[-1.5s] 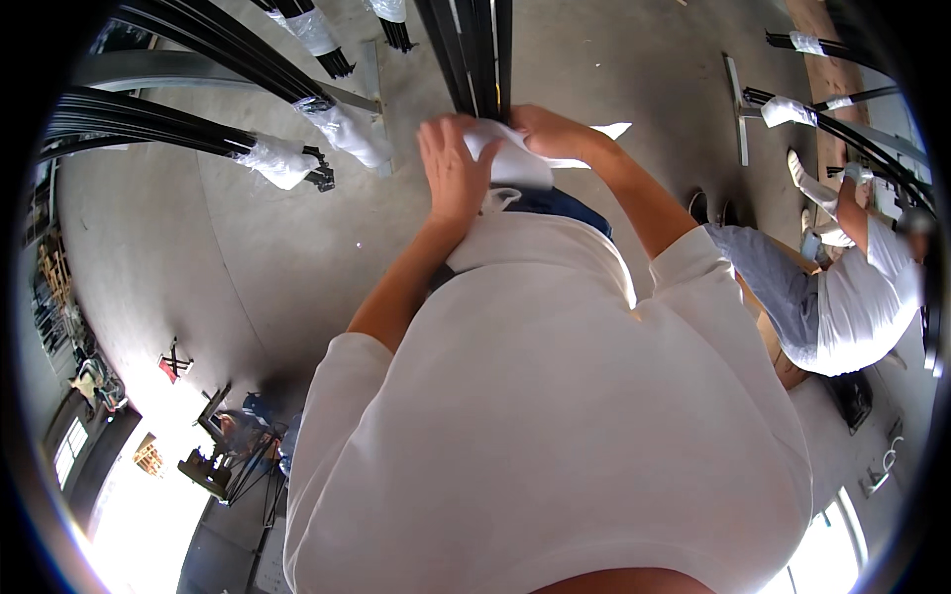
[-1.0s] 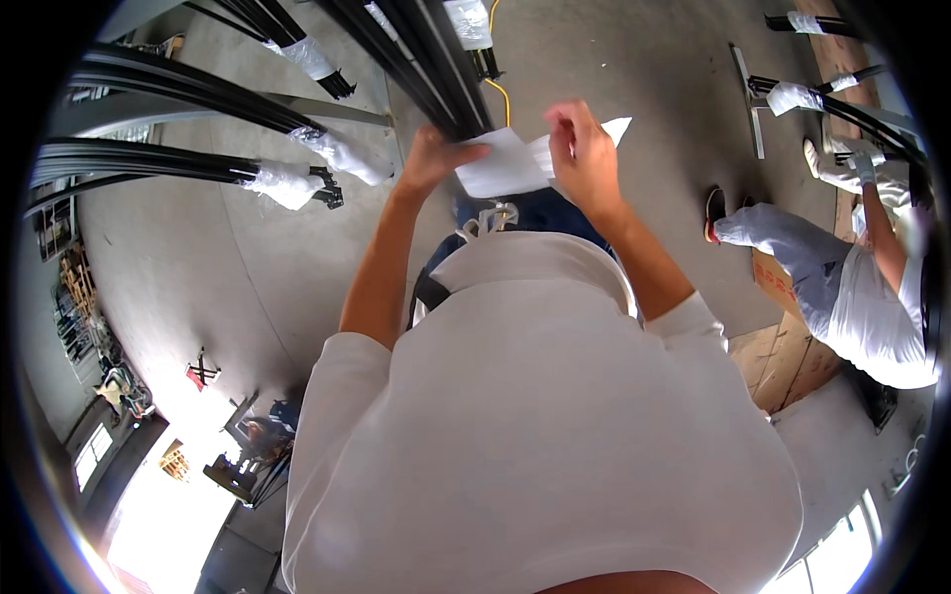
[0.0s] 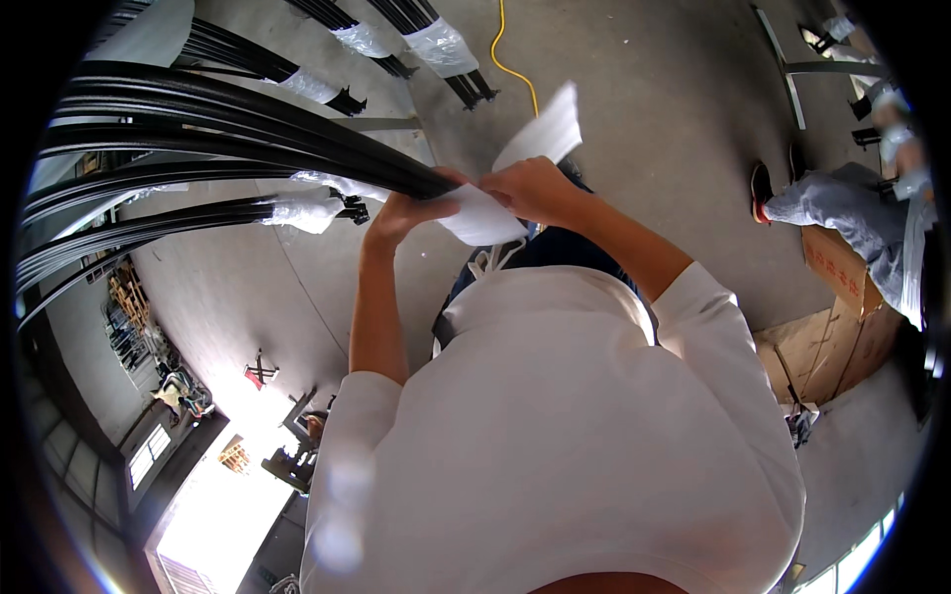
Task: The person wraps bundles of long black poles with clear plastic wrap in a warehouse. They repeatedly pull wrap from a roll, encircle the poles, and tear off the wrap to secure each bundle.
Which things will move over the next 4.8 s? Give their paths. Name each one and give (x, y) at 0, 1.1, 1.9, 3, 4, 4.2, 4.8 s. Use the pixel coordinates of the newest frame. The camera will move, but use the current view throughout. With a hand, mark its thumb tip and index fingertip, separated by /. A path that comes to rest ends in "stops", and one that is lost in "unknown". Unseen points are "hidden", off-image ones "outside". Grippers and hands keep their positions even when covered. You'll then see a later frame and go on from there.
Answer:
bundle of long black poles: (290, 131) (307, 108) (312, 121) (315, 118) outside outside outside
white foam sheet: (490, 208) (477, 220) (462, 220) (447, 194) (463, 207) (458, 212) (456, 192)
left hand: (454, 213)/(460, 185) (454, 197)/(418, 137) (436, 193)/(445, 198) (441, 200)/(431, 174) (471, 199)/(457, 168) (472, 204)/(459, 172) (434, 181)/(436, 154)
right hand: (494, 200)/(486, 193) (464, 205)/(444, 169) (460, 178)/(433, 172) (455, 173)/(448, 173) unknown

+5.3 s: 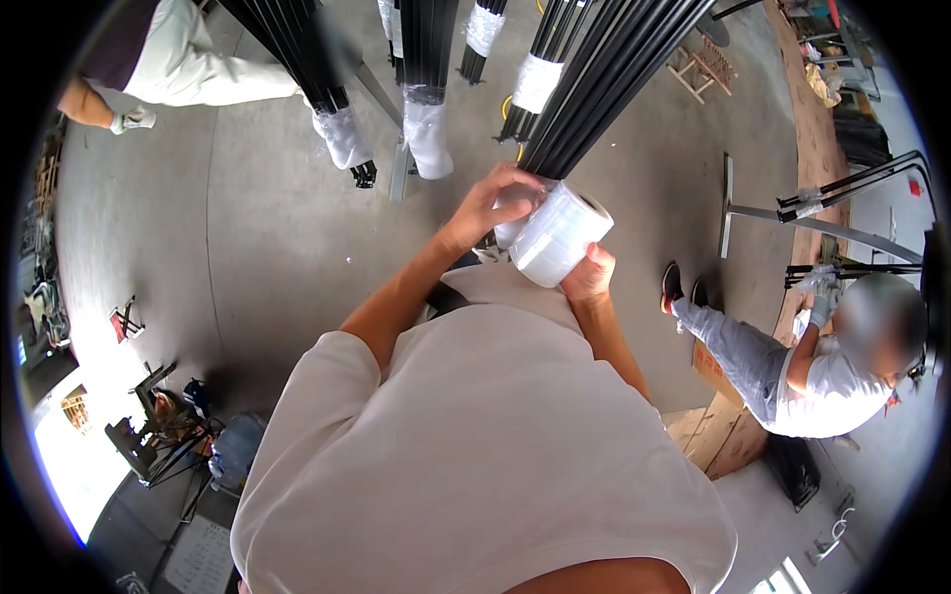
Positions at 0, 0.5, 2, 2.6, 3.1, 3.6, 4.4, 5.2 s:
bundle of long black poles: (609, 86) (595, 101) (607, 109) (611, 102) (623, 81) (689, 51) (646, 61) (617, 116)
white foam sheet: (513, 220) (518, 221) (521, 228) (526, 225) (541, 197) stops
roll of clear plastic wrap: (560, 235) (568, 227) (583, 168) (520, 145) (516, 146) (541, 147) (519, 253) (578, 244)
left hand: (530, 204)/(538, 191) (525, 199)/(524, 199) (525, 178)/(528, 185) (516, 194)/(525, 193) (518, 192)/(500, 123) (545, 192)/(534, 130) (513, 306)/(502, 224) (562, 286)/(550, 221)
right hand: (594, 246)/(563, 199) (577, 240)/(587, 198) (564, 180)/(588, 140) (552, 154)/(538, 126) (554, 141)/(536, 122) (559, 203)/(549, 199) (543, 184)/(548, 176) (564, 255)/(614, 236)

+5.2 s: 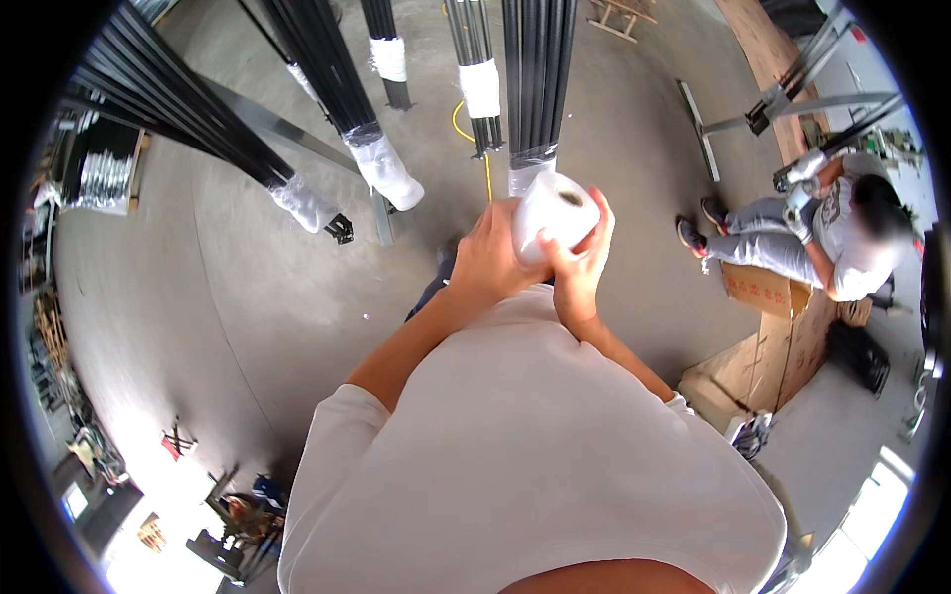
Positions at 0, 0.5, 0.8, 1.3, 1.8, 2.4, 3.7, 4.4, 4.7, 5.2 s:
bundle of long black poles: (538, 82) (520, 95) (517, 108) (444, 101) outside outside (488, 64) (465, 11) outside outside
white foam sheet: (523, 180) (523, 180) (523, 225) (476, 234) (456, 235) (455, 241) (474, 190) (477, 180) (488, 191) (496, 229)
roll of clear plastic wrap: (554, 217) (560, 244) (583, 213) (491, 201) (398, 195) (376, 211) (495, 251) (404, 278) (317, 145) (383, 120)
left hand: (556, 263)/(520, 207) (522, 150)/(501, 127) (529, 171)/(536, 169) (472, 189)/(465, 168) (418, 222)/(406, 183) (380, 234)/(374, 186) (500, 285)/(514, 233) (412, 309)/(381, 228) (320, 180)/(305, 100) (354, 156)/(386, 81)
right hand: (542, 232)/(588, 196) (572, 234)/(588, 212) (591, 201)/(578, 183) (449, 182)/(431, 178) (420, 182)/(402, 179) (428, 203)/(417, 197) (455, 167)/(446, 161) (466, 149)/(459, 151) (489, 150)/(483, 163) (496, 185)/(493, 197)

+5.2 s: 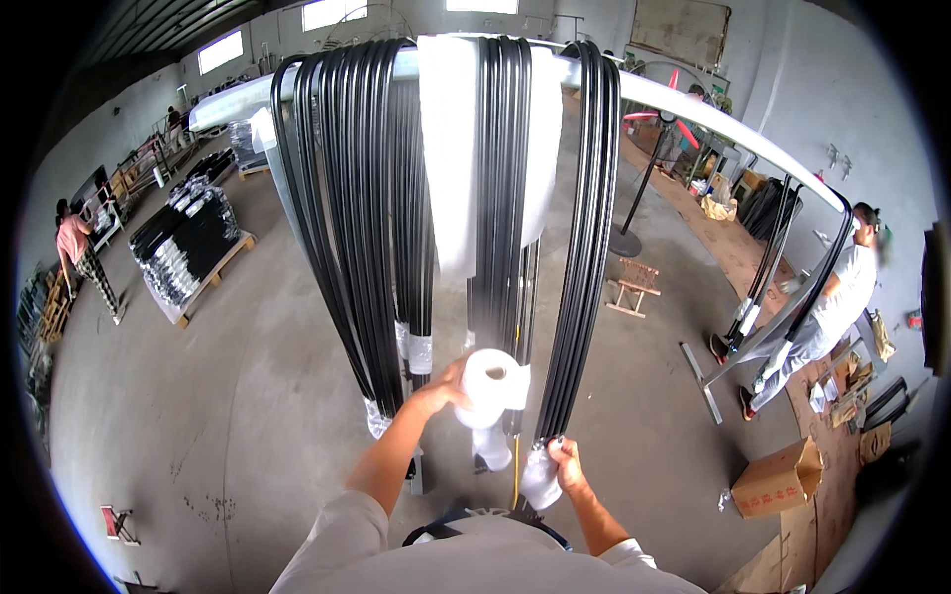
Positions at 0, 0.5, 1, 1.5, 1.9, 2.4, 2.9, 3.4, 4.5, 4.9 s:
bundle of long black poles: (585, 245) (585, 236) (537, 267) (523, 361) (523, 363) (526, 378) (531, 363) (534, 354) stops
white foam sheet: (541, 478) (549, 488) (552, 477) (517, 484) (520, 481) (515, 473) (519, 464) (516, 428) stops
roll of clear plastic wrap: (489, 388) (516, 398) (505, 399) (490, 411) (471, 394) (453, 477) (466, 475) (535, 457) (557, 451) (572, 444)
bundle of long black poles: (501, 223) (563, 201) (625, 264) (561, 359) hidden hidden hidden hidden hidden hidden
left hand: (470, 407)/(491, 361) (489, 392)/(515, 372) (454, 415)/(516, 365) (445, 438)/(494, 375) (441, 407)/(457, 382) (429, 480)/(454, 449) (448, 482)/(470, 450) (528, 484)/(512, 448) (503, 418)/(503, 421) (489, 435)/(484, 427)
right hand: (546, 444)/(543, 453) (553, 450)/(552, 461) (548, 448)/(545, 454) (512, 458)/(527, 447) (500, 455)/(524, 406) (499, 449)/(509, 414) (514, 444)/(513, 403) (535, 468)/(541, 436) (557, 503)/(565, 432) (599, 431)/(557, 430)

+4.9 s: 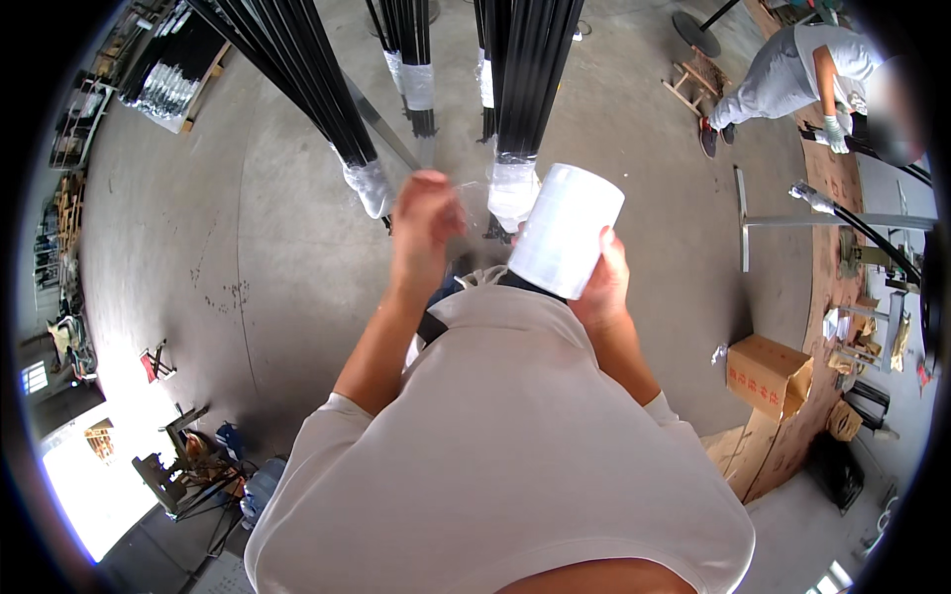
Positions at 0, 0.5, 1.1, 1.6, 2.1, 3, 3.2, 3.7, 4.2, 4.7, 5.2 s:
bundle of long black poles: (532, 77) (532, 77) (532, 77) (532, 77) (591, 2) (601, 12) outside outside (559, 16) (559, 16) (534, 120)
roll of clear plastic wrap: (566, 232) (565, 252) (543, 261) (578, 226) (589, 146) (513, 137) (520, 142) (443, 186) (546, 254) (574, 248) (609, 220)
left hand: (452, 195)/(447, 183) (519, 298)/(545, 272) (503, 229)/(525, 212) (454, 168)/(462, 175) (503, 120)/(513, 131) (525, 162)/(515, 126) (533, 167)/(521, 129) (455, 209)/(433, 163) (548, 295)/(538, 221) (579, 275)/(545, 218) (536, 202)/(525, 178)
right hand: (606, 228)/(554, 206) (616, 223)/(546, 226) (548, 248)/(565, 195) (590, 206)/(603, 182) (568, 137)/(604, 108) (572, 182)/(583, 169) (497, 229)/(492, 202) (519, 189)/(517, 177) (495, 158)/(488, 154) (553, 285)/(579, 240) (590, 235)/(598, 205)

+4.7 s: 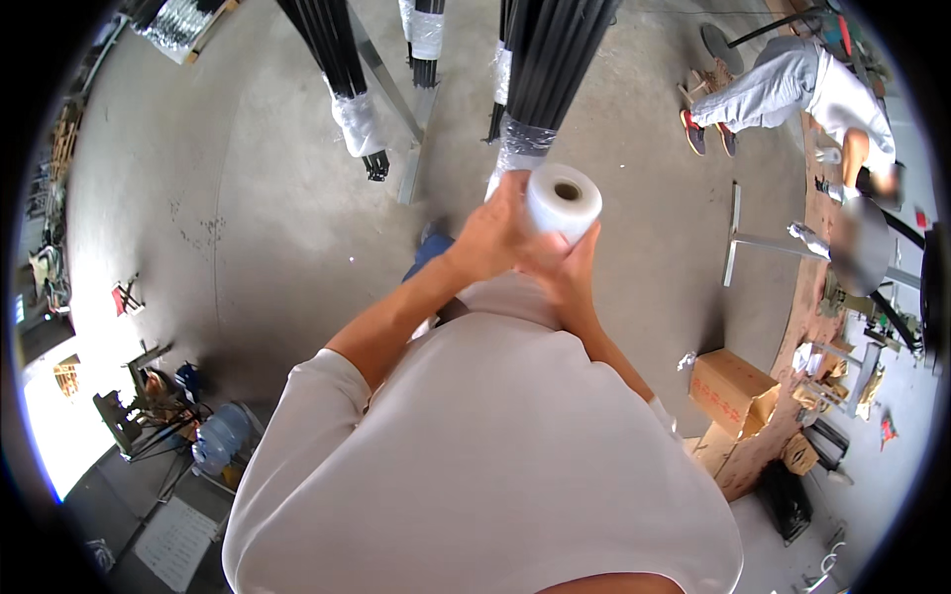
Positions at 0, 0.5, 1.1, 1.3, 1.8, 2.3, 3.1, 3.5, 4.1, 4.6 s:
bundle of long black poles: (556, 62) (522, 67) (510, 101) (510, 101) (500, 114) (519, 110) (471, 121) (473, 116) (478, 143) (460, 143)
white foam sheet: (508, 169) (508, 169) (508, 169) (508, 169) (461, 247) (476, 222) (456, 263) (445, 247) (448, 260) (434, 258)
roll of clear plastic wrap: (559, 212) (601, 197) (406, 195) (416, 189) (394, 234) (457, 294) (421, 229) (408, 206) (412, 218) (401, 330)
left hand: (560, 240)/(534, 178) (527, 159)/(520, 135) (428, 219)/(384, 174) (440, 229)/(427, 187) (404, 285)/(396, 215) (416, 290)/(431, 232) (451, 232)/(447, 190) (418, 240)/(413, 208) (414, 249)/(421, 218) (401, 368)/(394, 298)
right hand: (530, 247)/(566, 207) (578, 206)/(591, 179) (435, 180)/(416, 168) (440, 192)/(421, 169) (501, 241)/(482, 196) (424, 316)/(486, 264) (443, 211)/(430, 200) (444, 208)/(427, 210) (430, 289)/(477, 248) (405, 366)/(439, 318)

